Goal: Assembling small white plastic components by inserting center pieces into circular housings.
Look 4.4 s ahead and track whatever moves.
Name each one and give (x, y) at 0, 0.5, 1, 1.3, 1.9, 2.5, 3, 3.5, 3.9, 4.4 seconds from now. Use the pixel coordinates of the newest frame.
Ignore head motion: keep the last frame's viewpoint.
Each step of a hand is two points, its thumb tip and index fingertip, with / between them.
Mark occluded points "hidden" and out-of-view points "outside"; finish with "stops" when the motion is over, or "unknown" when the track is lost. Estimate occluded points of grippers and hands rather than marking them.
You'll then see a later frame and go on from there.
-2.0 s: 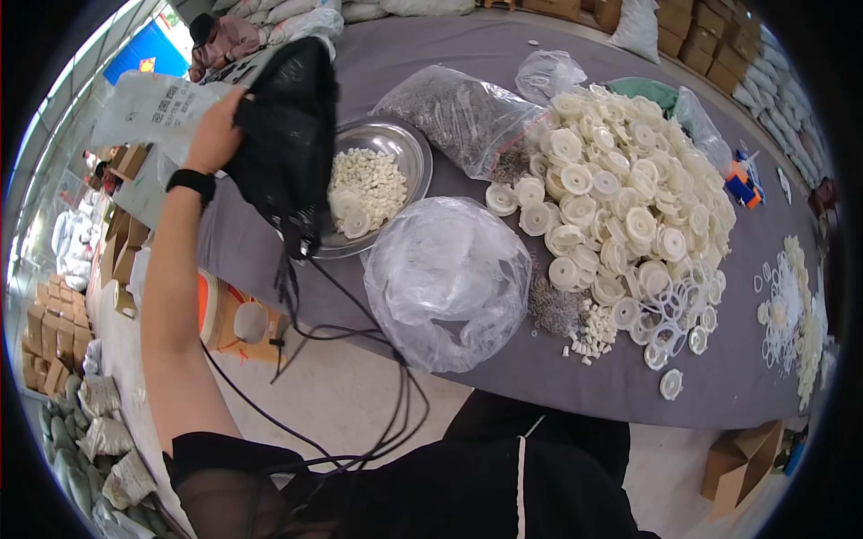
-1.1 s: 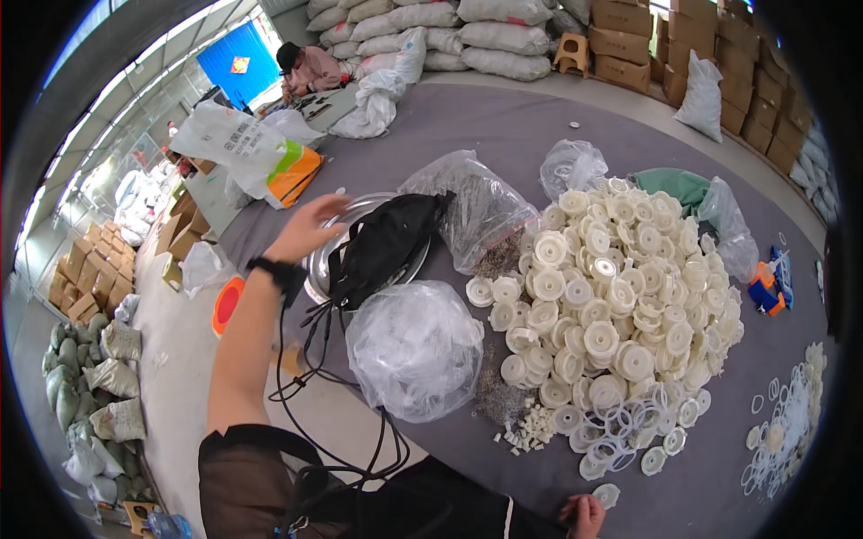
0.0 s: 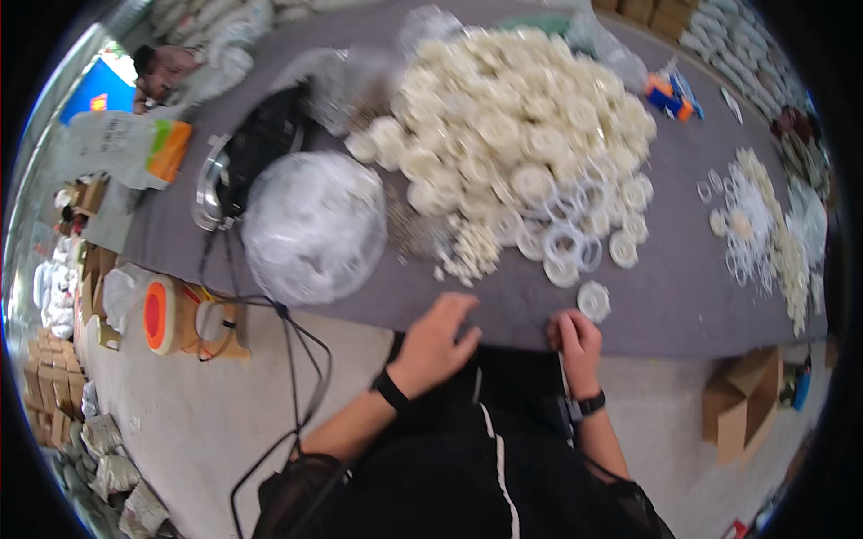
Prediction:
left hand: (475, 331)/(474, 304) (473, 314)/(476, 304) (478, 311)/(482, 304) (486, 313)/(470, 320) (482, 313)/(461, 323) (462, 317)/(443, 326) stops
right hand: (562, 317)/(553, 322) (549, 318)/(547, 318) (546, 313)/(548, 318) (559, 328)/(555, 341) (555, 351)/(558, 352) (554, 339)/(567, 351) (556, 330)/(568, 344) (561, 324)/(569, 340) stops

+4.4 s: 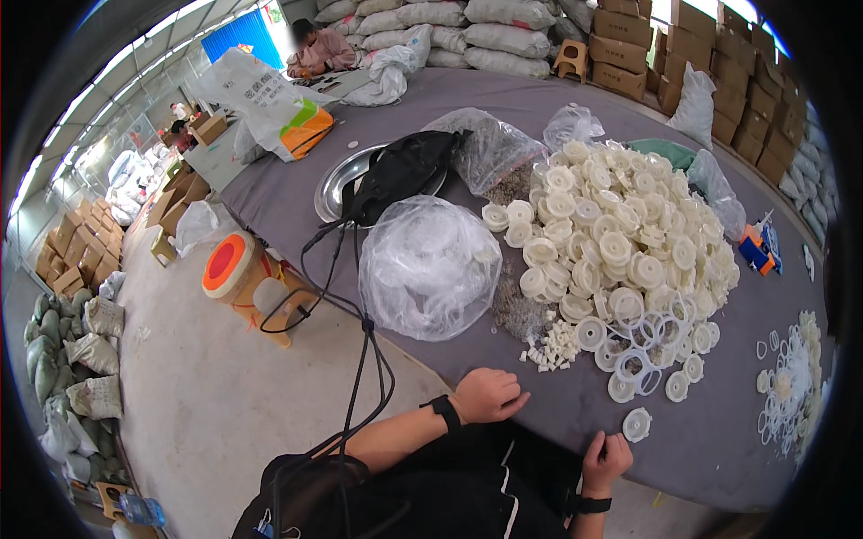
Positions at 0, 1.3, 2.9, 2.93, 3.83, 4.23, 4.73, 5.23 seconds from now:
white circular housing: (636, 424) (636, 424) (636, 424) (636, 424) (632, 411) (661, 410) stops
small white center piece: hidden hidden (557, 366) (558, 365) (647, 421) (639, 432) (669, 443) (654, 419)
bunch of translucent rings: (635, 368) (635, 368) (635, 368) (635, 368) (635, 368) (630, 367) (648, 384) (648, 384)
white circular housing: (622, 387) (622, 387) (622, 387) (622, 387) (622, 387) (617, 381) (644, 390) (644, 390)
left hand: (526, 396)/(503, 398) (514, 386)/(490, 391) (529, 381)/(543, 366) (531, 382)/(544, 367) (603, 432)/(626, 421) (590, 415)/(612, 392) (601, 422)/(613, 410) (538, 361)/(547, 348)
right hand: (603, 433)/(604, 451) (599, 432)/(600, 447) (555, 378)/(562, 368) (556, 377)/(563, 367) (651, 423)/(651, 418) (643, 430)/(640, 424) (673, 442)/(674, 436) (656, 421)/(658, 413)

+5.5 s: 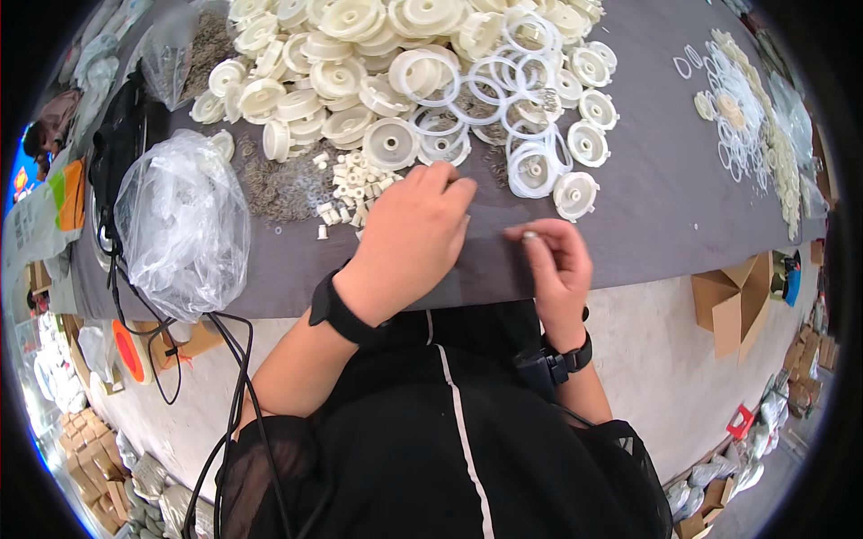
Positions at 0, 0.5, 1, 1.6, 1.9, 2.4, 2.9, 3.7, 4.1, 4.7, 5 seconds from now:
white circular housing: (390, 143) (390, 143) (390, 143) (390, 143) (390, 143) (406, 158) (387, 170) (434, 215) (385, 264) (403, 252) (388, 258)
small white center piece: (529, 237) (482, 221) (457, 235) (459, 237) (459, 232) (459, 221) (392, 195) (438, 217) (387, 264) (405, 254) (390, 259)
small metal spring: hidden (463, 220) (445, 231) (448, 221) (450, 217) (452, 209) hidden hidden hidden hidden hidden
left hand: (459, 220)/(469, 190) (456, 236)/(463, 214) (435, 242)/(450, 189) (441, 244)/(451, 184) (446, 234)/(451, 170) (391, 167)/(388, 132) (374, 191)/(354, 186) (362, 247)/(357, 223) (309, 251)/(308, 241) (277, 239)/(274, 230) (279, 234)/(271, 231)
right hand: (531, 238)/(527, 229) (497, 219)/(480, 212) (468, 238)/(453, 225) (477, 230)/(470, 227) (471, 232)/(463, 221) (466, 227)/(460, 217) (400, 204)/(395, 188) (436, 218)/(440, 198) (388, 263)/(382, 242) (404, 259)/(405, 231) (388, 269)/(398, 237)

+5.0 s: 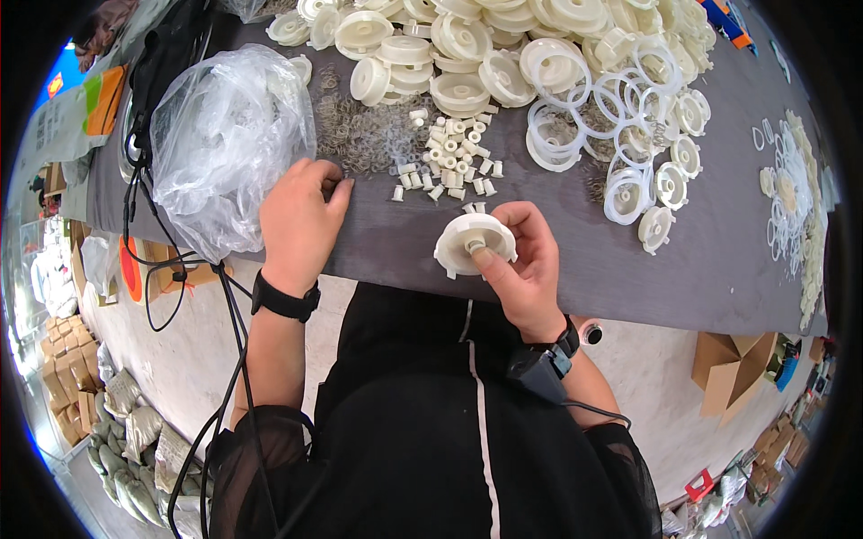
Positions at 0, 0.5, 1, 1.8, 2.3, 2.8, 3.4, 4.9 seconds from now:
white circular housing: (475, 244) (480, 243) (520, 266) (464, 315) (469, 335) (481, 309) (482, 307) (686, 189)
small white center piece: (475, 245) hidden hidden hidden (468, 313) (482, 288) hidden hidden
left hand: (341, 184)/(333, 179) (453, 214)/(451, 203) (482, 252)/(486, 240) (458, 285)/(462, 266) (459, 309)/(463, 291) (447, 313)/(469, 281) (460, 337)/(474, 284) (405, 190)/(408, 169)
right hand: (472, 256)/(487, 224) (475, 256)/(490, 231) (521, 275)/(530, 261) (479, 314)/(478, 292) (474, 322)/(485, 311) (482, 306)/(490, 289) (493, 301)/(500, 289) (491, 184)/(501, 167)

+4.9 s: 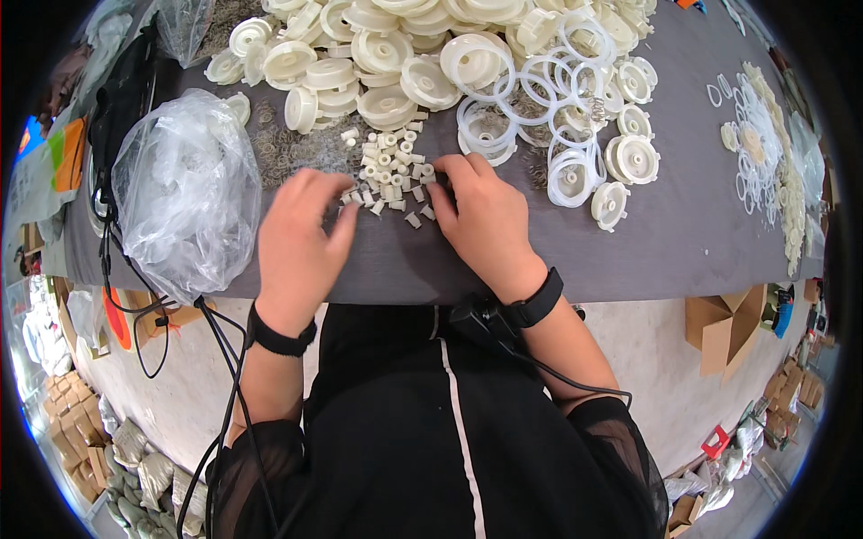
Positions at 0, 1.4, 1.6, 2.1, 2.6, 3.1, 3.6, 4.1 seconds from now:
small white center piece: hidden (411, 190) (393, 168) (404, 176) (415, 185) (428, 195) (528, 190) (555, 191)
small metal spring: hidden (330, 182) (379, 176) (390, 181) (403, 186) (416, 191) (522, 181) (552, 183)
white housing with translucent rings: (487, 135) (487, 135) (487, 135) (487, 135) (487, 135) (487, 135) (495, 140) (487, 163)
left hand: (348, 209)/(348, 188) (343, 186)/(339, 168) (364, 189)/(366, 169) (330, 164)/(335, 156) (327, 173)/(333, 155) (403, 183)/(416, 177) (477, 169)/(487, 130) (473, 195)/(483, 168)
right hand: (432, 188)/(440, 171) (411, 195)/(408, 183) (393, 178)/(390, 162) (396, 172)/(401, 157) (376, 175)/(368, 167) (451, 194)/(430, 180) (536, 197)/(525, 180) (560, 200)/(556, 181)

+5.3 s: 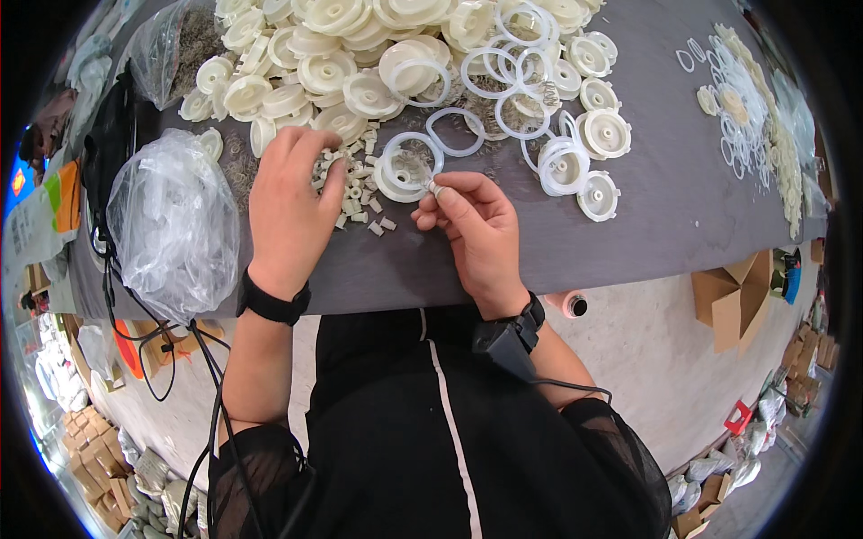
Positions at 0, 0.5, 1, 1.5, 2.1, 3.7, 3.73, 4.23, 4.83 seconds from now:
white circular housing: (340, 125) (346, 140) (390, 190) (382, 198) (379, 208) (433, 224) (419, 231) (369, 261) (359, 266)
small white center piece: (436, 189) (432, 194) (384, 218) (385, 218) hidden (425, 230) (425, 230) (369, 262) hidden
left hand: (339, 163)/(336, 145) (332, 179)/(336, 160) (365, 218)/(341, 184) (356, 228)/(333, 193) (364, 239)/(338, 202) (285, 232)/(280, 220) (291, 237)/(287, 227) (300, 215)/(295, 215) (301, 216)/(294, 210)
right hand: (444, 194)/(434, 181) (436, 200)/(426, 185) (393, 222)/(383, 201) (392, 226)/(387, 206) (392, 224)/(399, 184) (438, 221)/(404, 208) (429, 224)/(396, 211) (367, 267)/(366, 239) (371, 269)/(364, 248)

